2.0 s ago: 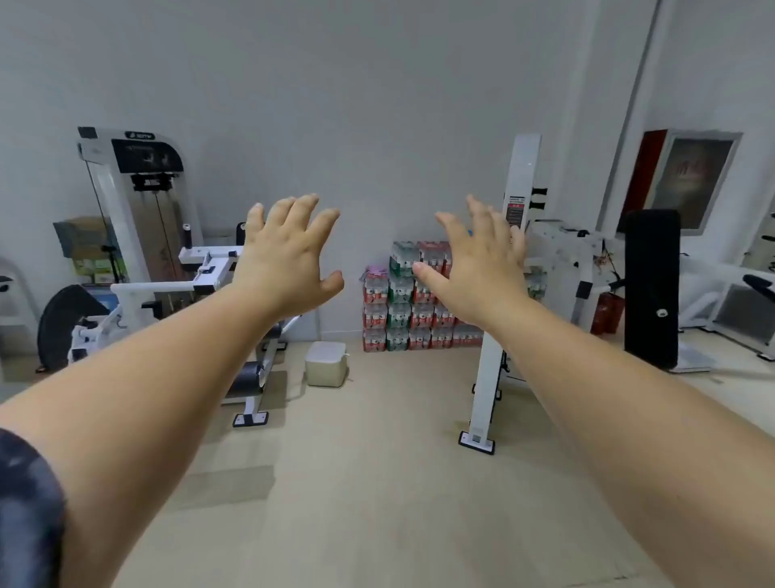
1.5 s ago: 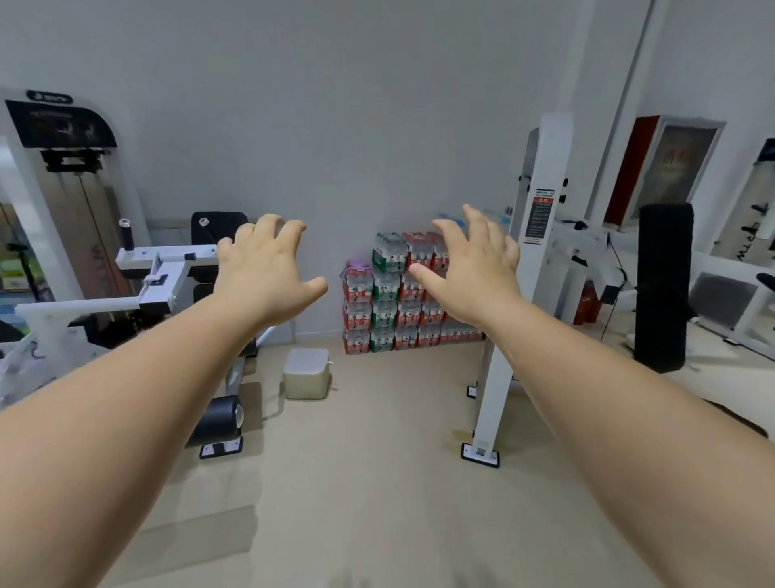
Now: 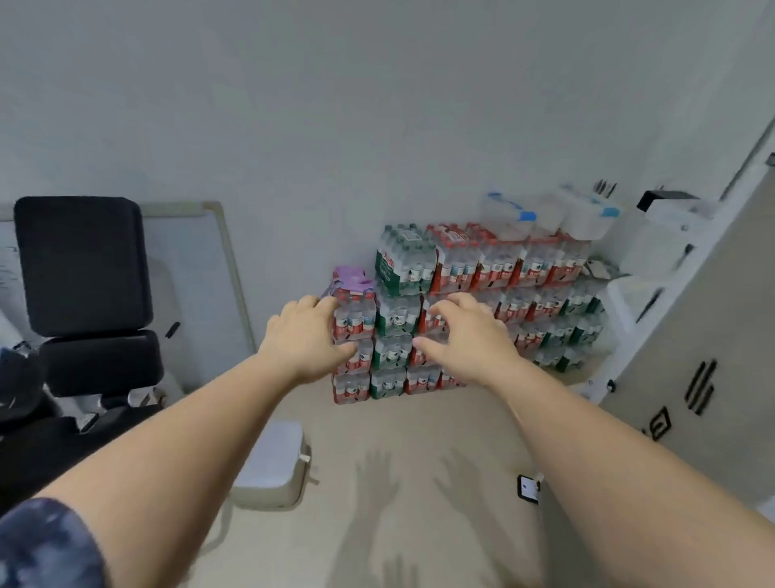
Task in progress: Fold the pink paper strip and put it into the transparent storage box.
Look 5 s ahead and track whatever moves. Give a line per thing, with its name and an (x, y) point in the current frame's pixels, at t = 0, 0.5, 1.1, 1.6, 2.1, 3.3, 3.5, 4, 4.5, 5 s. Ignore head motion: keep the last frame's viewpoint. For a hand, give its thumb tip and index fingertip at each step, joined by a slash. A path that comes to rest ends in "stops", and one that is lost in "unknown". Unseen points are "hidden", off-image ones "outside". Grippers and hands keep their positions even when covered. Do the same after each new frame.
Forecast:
pink paper strip: (352, 278) (352, 278) (352, 278) (350, 276) (352, 283) (391, 221) (407, 221) (458, 215) (462, 243) (460, 245)
left hand: (356, 342)/(336, 304) (365, 275)/(348, 264) (344, 264)/(334, 262) (344, 264)/(336, 270) (340, 270)/(342, 270) (391, 194)/(394, 196) (412, 195)/(414, 195) (461, 186)/(458, 189) (457, 209)/(452, 213) (452, 220)/(447, 220)
right hand: (414, 337)/(430, 308) (403, 270)/(409, 266) (367, 257)/(372, 259) (351, 258)/(355, 261) (350, 260)/(347, 264) (393, 196)/(394, 195) (416, 208)/(416, 209) (458, 203)/(460, 203) (469, 236)/(468, 231) (469, 238)/(464, 237)

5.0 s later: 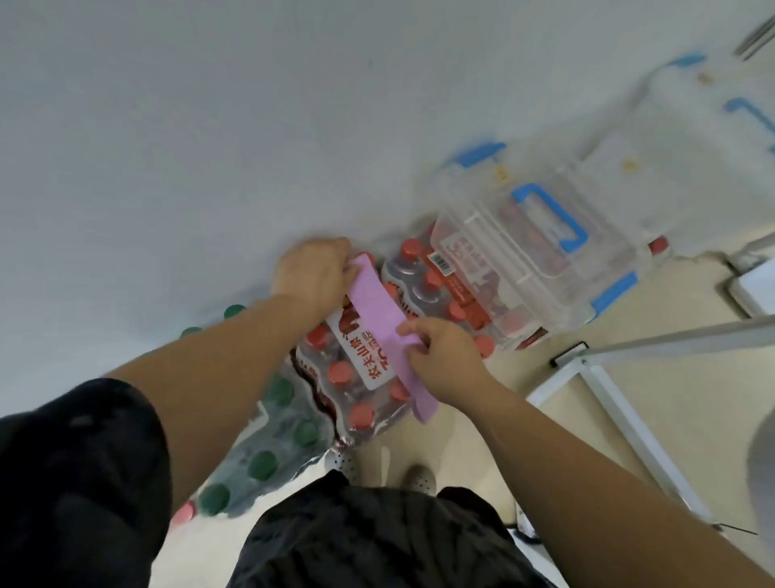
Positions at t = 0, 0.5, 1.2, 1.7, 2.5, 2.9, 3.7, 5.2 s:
off-white paper strip: (140, 532) (140, 532) (140, 532) (123, 478) (145, 471) (124, 474) (105, 517) (341, 352)
left hand: (354, 263)/(339, 264) (357, 320)/(358, 293) (67, 518)/(58, 514) (45, 515)/(51, 489) (85, 489)/(98, 467) (64, 457)/(83, 465) (38, 469)/(33, 421) (170, 370)/(170, 359)
right hand: (416, 349)/(400, 334) (390, 348)/(392, 340) (116, 505)/(120, 476) (94, 483)/(121, 460) (132, 439)/(149, 437) (106, 445)/(106, 448) (83, 521)/(74, 502) (231, 412)/(236, 392)

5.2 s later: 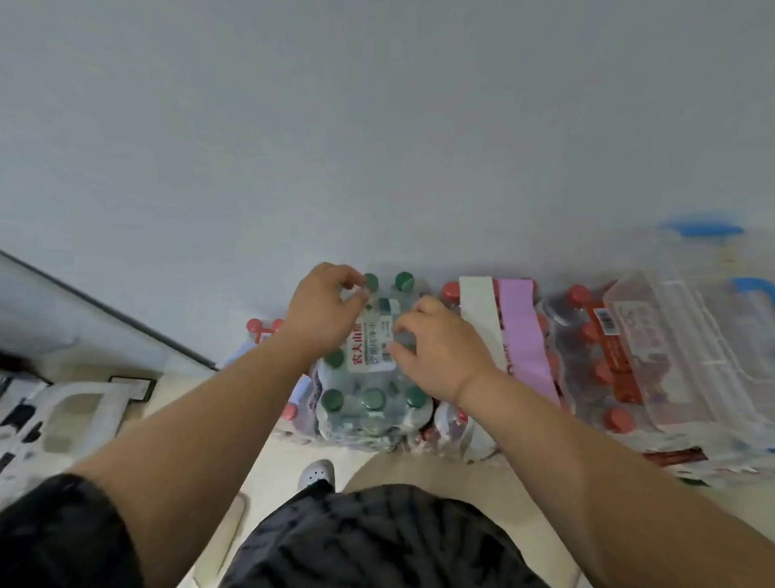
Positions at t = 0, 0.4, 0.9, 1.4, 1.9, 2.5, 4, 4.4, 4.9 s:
pink paper strip: (524, 343) (524, 343) (524, 343) (524, 343) (524, 343) (524, 343) (524, 343) (526, 369) (534, 387)
light blue paper strip: (299, 388) (299, 388) (284, 381) (273, 382) (256, 348) (317, 379) (378, 327) stops
left hand: (363, 290)/(364, 284) (215, 339)/(214, 334) (222, 359)/(223, 374) (232, 346)/(238, 347) (204, 333)/(215, 330) (295, 329)/(301, 331) (485, 318)/(482, 315) (497, 369)/(493, 355) (511, 352)/(497, 340)
right hand: (388, 340)/(394, 330) (224, 355)/(236, 345) (260, 358)/(273, 350) (249, 373)/(254, 374) (211, 339)/(210, 342) (298, 397)/(288, 387) (534, 334)/(538, 344) (535, 333)/(542, 319) (535, 336)/(545, 348)

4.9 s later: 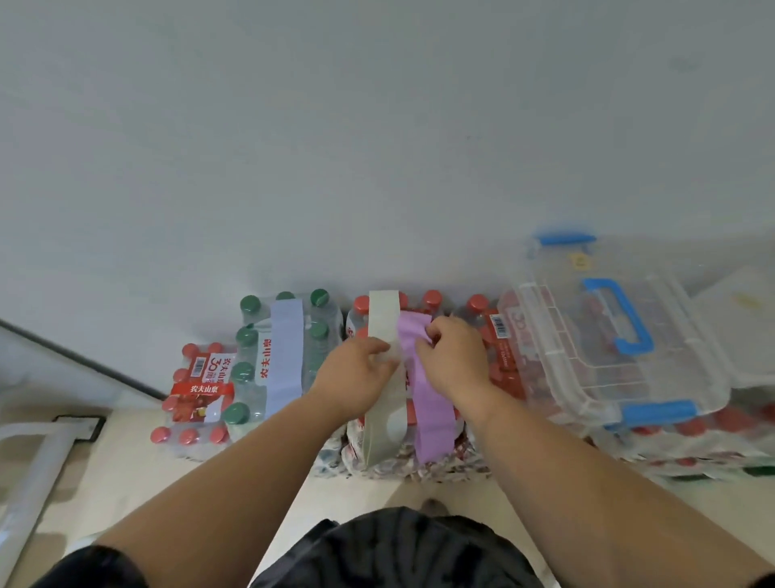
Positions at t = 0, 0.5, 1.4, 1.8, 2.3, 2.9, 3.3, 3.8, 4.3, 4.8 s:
pink paper strip: (427, 388) (364, 395) (146, 438) (122, 467) (122, 451) (127, 440) (108, 476) (134, 446) (128, 470) (123, 459)
left hand: (395, 355)/(390, 345) (354, 358)/(375, 349) (143, 393)/(135, 385) (128, 407)/(123, 399) (125, 392)/(122, 399) (126, 392)/(113, 392) (126, 399)/(107, 411) (134, 401)/(135, 398) (134, 407)/(129, 407) (122, 392)/(134, 394)
right hand: (425, 340)/(431, 349) (349, 411)/(374, 390) (181, 398)/(152, 395) (155, 393)/(135, 402) (140, 404)/(135, 400) (151, 398)/(119, 397) (147, 405)/(126, 402) (149, 406)/(116, 400) (145, 405)/(128, 400) (125, 403)/(127, 391)

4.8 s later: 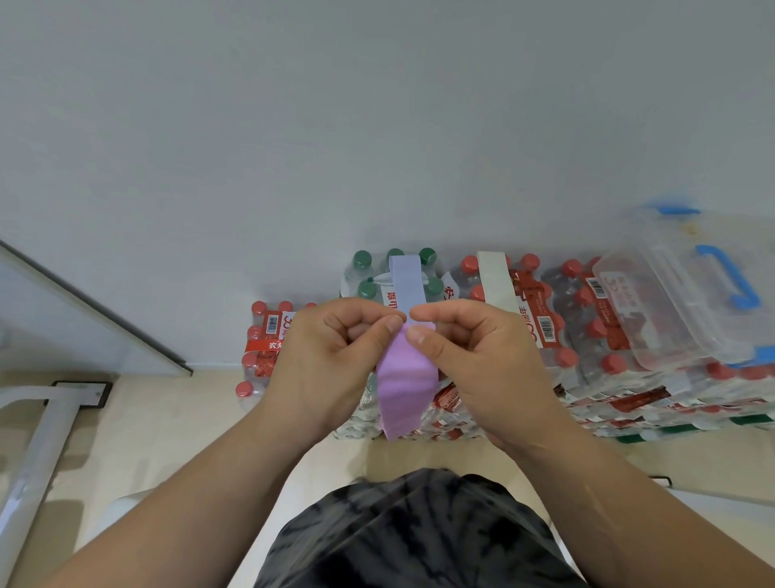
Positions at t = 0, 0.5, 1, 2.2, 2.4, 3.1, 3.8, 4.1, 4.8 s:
pink paper strip: (406, 378) (401, 379) (401, 389) (391, 367) (393, 365) (496, 377) (686, 395) (690, 393) (701, 402)
left hand: (392, 319)/(406, 321) (400, 328)/(406, 322) (394, 335)/(404, 329) (384, 330)/(396, 325) (383, 331)/(395, 326) (491, 335)/(507, 326) (661, 359)/(678, 345) (670, 359)/(697, 345) (706, 366)/(688, 349)
right hand: (414, 326)/(410, 317) (419, 333)/(413, 326) (414, 332)/(410, 313) (407, 326)/(402, 311) (404, 327)/(399, 317) (505, 332)/(500, 319) (676, 356)/(691, 347) (686, 352)/(685, 340) (689, 360)/(700, 348)

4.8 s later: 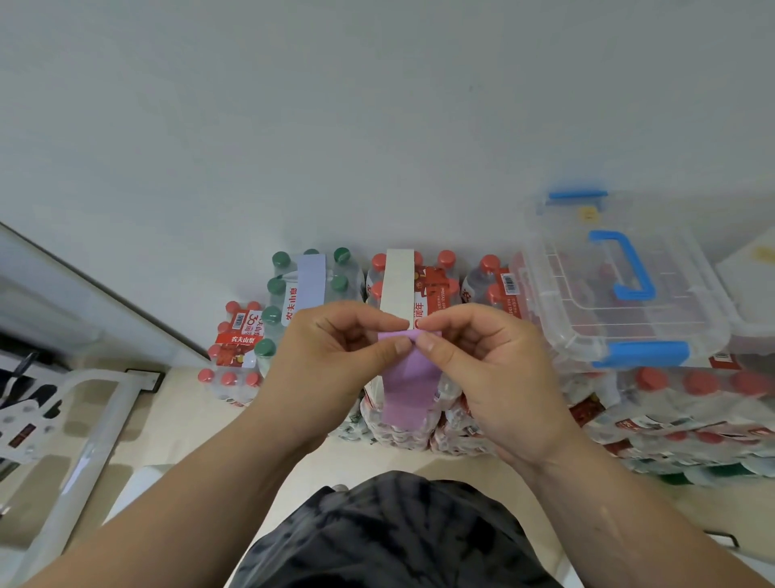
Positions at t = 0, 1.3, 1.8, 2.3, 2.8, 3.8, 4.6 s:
pink paper strip: (411, 379) (414, 410) (409, 398) (412, 379) (421, 385) (428, 384) (412, 376)
left hand: (407, 341)/(408, 325) (401, 358)/(398, 345) (396, 351)/(396, 339) (406, 338)/(405, 321) (398, 340)/(399, 314) (400, 340)/(403, 322) (404, 337)/(407, 313)
right hand: (419, 338)/(418, 323) (420, 355)/(414, 338) (415, 347)/(411, 333) (432, 327)/(416, 304) (430, 327)/(424, 313) (430, 333)/(439, 327) (427, 327)/(431, 318)

